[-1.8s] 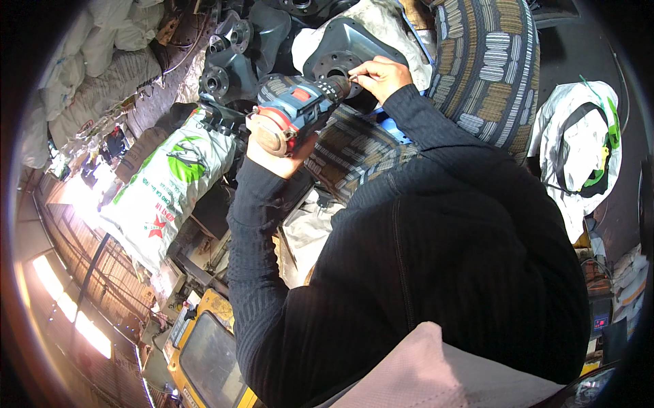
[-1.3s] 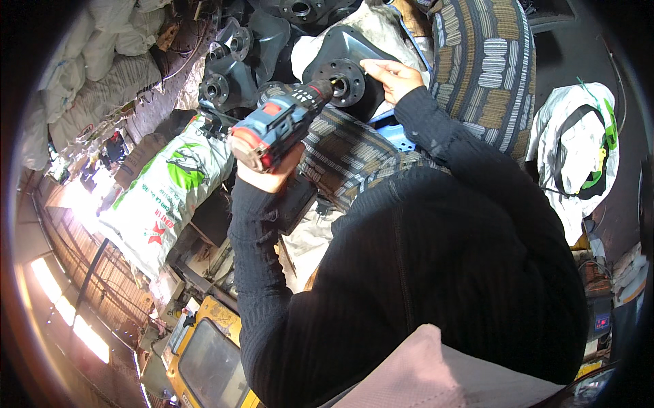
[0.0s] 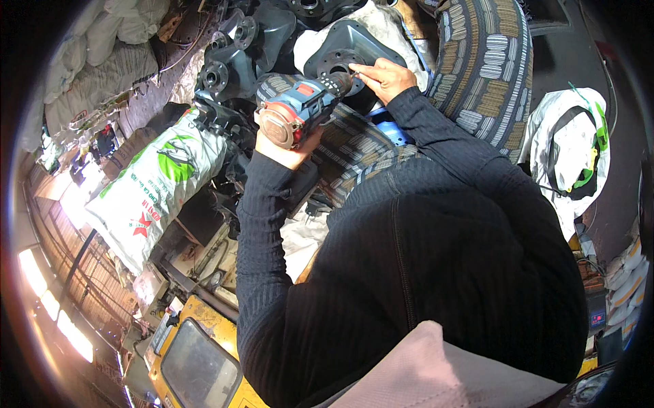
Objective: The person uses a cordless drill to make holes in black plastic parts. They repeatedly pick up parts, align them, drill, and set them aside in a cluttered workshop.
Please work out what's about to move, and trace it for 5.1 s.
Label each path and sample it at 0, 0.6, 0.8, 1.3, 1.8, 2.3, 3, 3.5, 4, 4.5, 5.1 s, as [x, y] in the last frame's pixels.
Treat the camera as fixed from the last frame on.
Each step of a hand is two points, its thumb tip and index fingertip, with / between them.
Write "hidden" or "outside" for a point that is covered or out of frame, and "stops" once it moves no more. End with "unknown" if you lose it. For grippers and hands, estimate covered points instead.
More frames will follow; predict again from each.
blue and red cordless drill: [299, 107] [300, 102] [298, 106] [320, 115] [314, 114] [295, 133] [307, 131] [302, 130] [287, 133] [291, 133] [286, 106]
handful of small screws: hidden hidden hidden hidden hidden [387, 80] [376, 83] [374, 96] [374, 87] [371, 88] hidden
left hand: [319, 134]/[310, 101] [311, 133]/[302, 106] [309, 135]/[300, 108] [327, 130]/[316, 99] [321, 122]/[320, 97] [322, 154]/[316, 133] [324, 157]/[317, 133] [323, 151]/[315, 131] [305, 152]/[298, 143] [310, 155]/[306, 140] [297, 126]/[292, 99]
right hand: [359, 78]/[354, 68] [363, 60]/[365, 62] [359, 62]/[361, 66] [357, 64]/[359, 70] [355, 65]/[357, 70] [380, 59]/[364, 55] [369, 64]/[348, 61] [354, 77]/[345, 81] [361, 64]/[352, 70] [360, 67]/[352, 72] [365, 65]/[365, 64]

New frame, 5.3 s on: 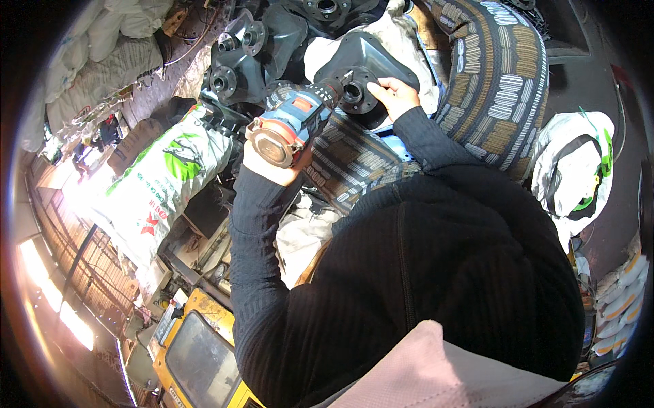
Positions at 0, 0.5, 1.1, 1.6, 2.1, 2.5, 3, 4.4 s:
blue and red cordless drill: [292, 120] [295, 121] [306, 116] [357, 189] [354, 184] stops
black plastic horn with flange: [363, 71] [364, 71] [362, 71] [363, 65] [229, 161] [294, 140] hidden hidden
left hand: [302, 140]/[302, 117] [298, 139]/[298, 113] [309, 128]/[311, 106] [365, 202]/[356, 168] [262, 170]/[252, 160] [278, 143]/[276, 137] [306, 172]/[298, 167] [419, 184]/[416, 178]
right hand: [370, 88]/[373, 84] [369, 91]/[371, 91] [368, 98]/[372, 96] [370, 56]/[376, 50] [233, 148]/[232, 140] [417, 38]/[391, 26] [464, 54]/[447, 32] [450, 34]/[426, 20]

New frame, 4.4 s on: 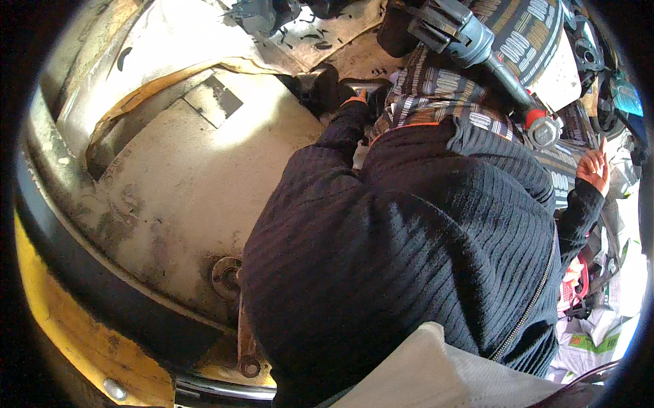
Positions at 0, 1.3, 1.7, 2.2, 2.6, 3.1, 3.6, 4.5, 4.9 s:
blue and red cordless drill: [488, 63] [488, 63] [488, 63] [488, 63] [487, 81] [490, 84] [524, 51] [573, 78] [574, 68]
black square plastic horn: [366, 94] [559, 92] [558, 82] stops
round black flange with holes: hidden [588, 181] [562, 142] [563, 149] [585, 100] [555, 77] [565, 84] [575, 96] [575, 96]
handful of small screws: hidden hidden hidden hidden hidden hidden [561, 114] [561, 134] hidden
left hand: [364, 98]/[360, 91] [560, 56]/[565, 51] [539, 35]/[544, 25] [523, 58]/[520, 45] [480, 80]/[512, 67] [476, 85]/[526, 75] [519, 75]/[547, 76] [573, 113]/[574, 98] [569, 104]/[579, 87]
right hand: [603, 158]/[599, 137] [574, 206]/[577, 197] [564, 143]/[562, 143] [568, 149]/[562, 148] [583, 114]/[585, 112] [551, 83]/[552, 83] [576, 108]/[568, 91] [573, 124]/[571, 109] [572, 117]/[562, 103]

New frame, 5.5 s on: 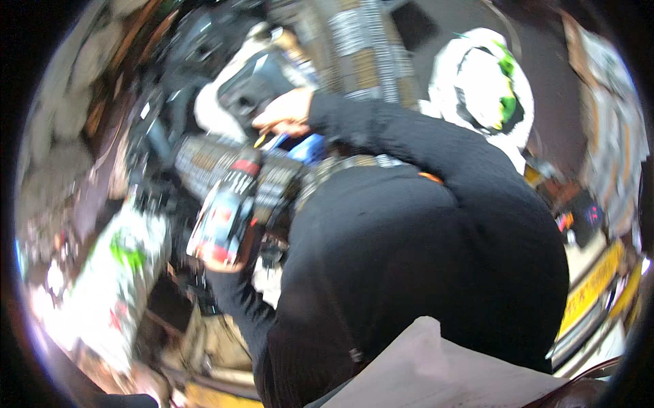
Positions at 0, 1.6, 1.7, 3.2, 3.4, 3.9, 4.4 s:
blue and red cordless drill: [225, 212] [182, 157] [182, 157] [206, 170] [237, 187] [244, 188] [252, 196]
left hand: [243, 217]/[232, 204] [207, 176]/[196, 162] [206, 176]/[196, 164] [233, 182]/[219, 161] [259, 204]/[248, 183] [265, 202]/[259, 181] [267, 202]/[255, 176]
right hand: [256, 127]/[271, 136] [251, 99]/[264, 103] [252, 100]/[265, 103] [289, 94]/[281, 88] [289, 103]/[277, 90] [282, 101]/[271, 90] [282, 105]/[271, 96]

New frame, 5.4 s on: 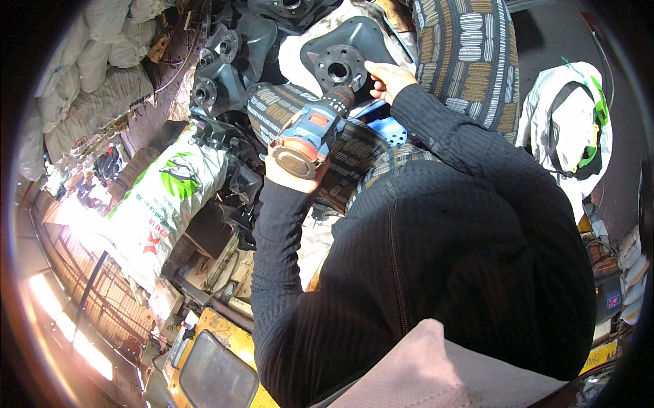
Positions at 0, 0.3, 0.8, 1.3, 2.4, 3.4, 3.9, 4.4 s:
blue and red cordless drill: [310, 133] [312, 126] [313, 110] [298, 136] [355, 172] stops
round black flange with holes: [339, 69] [339, 71] [338, 72] [338, 72] [343, 60] [346, 60] [355, 60] [355, 61]
left hand: [322, 153]/[311, 132] [323, 147]/[315, 123] [310, 139]/[307, 115] [311, 158]/[309, 133] [361, 84]/[357, 70] [393, 89]/[387, 68] [370, 78]/[331, 43] [369, 80]/[333, 42]
right hand: [365, 65]/[365, 70] [362, 65]/[363, 70] [362, 68]/[360, 72] [367, 67]/[366, 73] [378, 63]/[369, 62] [392, 50]/[379, 54] [377, 39]/[372, 42] [376, 39]/[370, 42]

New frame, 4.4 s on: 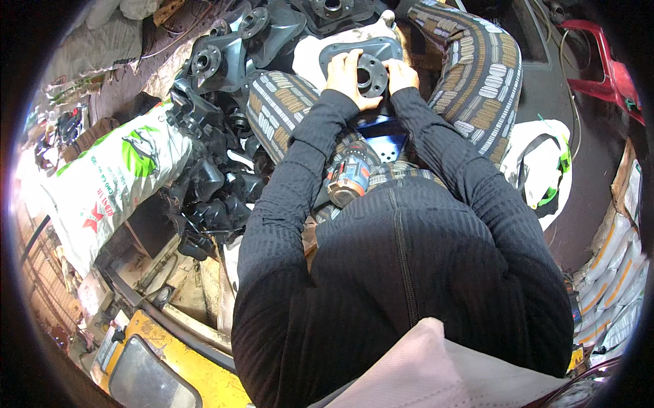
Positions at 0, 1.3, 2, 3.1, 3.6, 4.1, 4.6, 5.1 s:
blue and red cordless drill: [348, 175] [316, 156] [326, 134] [339, 104] [339, 132] [330, 141] [333, 141] [339, 143]
round black flange with holes: [366, 76] [359, 76] [359, 76] [351, 82] [359, 73] stops
handful of small screws: hidden [393, 112] hidden hidden [391, 102] [390, 99] stops
left hand: [375, 97]/[359, 52] [337, 178]/[330, 155] [334, 162]/[322, 125] [331, 131]/[327, 103] [354, 160]/[355, 133] [348, 166]/[350, 138] [349, 162]/[353, 135] [353, 158]/[350, 134]
right hand: [389, 64]/[382, 65] [386, 96]/[377, 95] [366, 101]/[351, 97] [375, 81]/[371, 81] [399, 83]/[383, 71] [397, 78]/[385, 68] [393, 79]/[380, 70] [389, 80]/[376, 74]

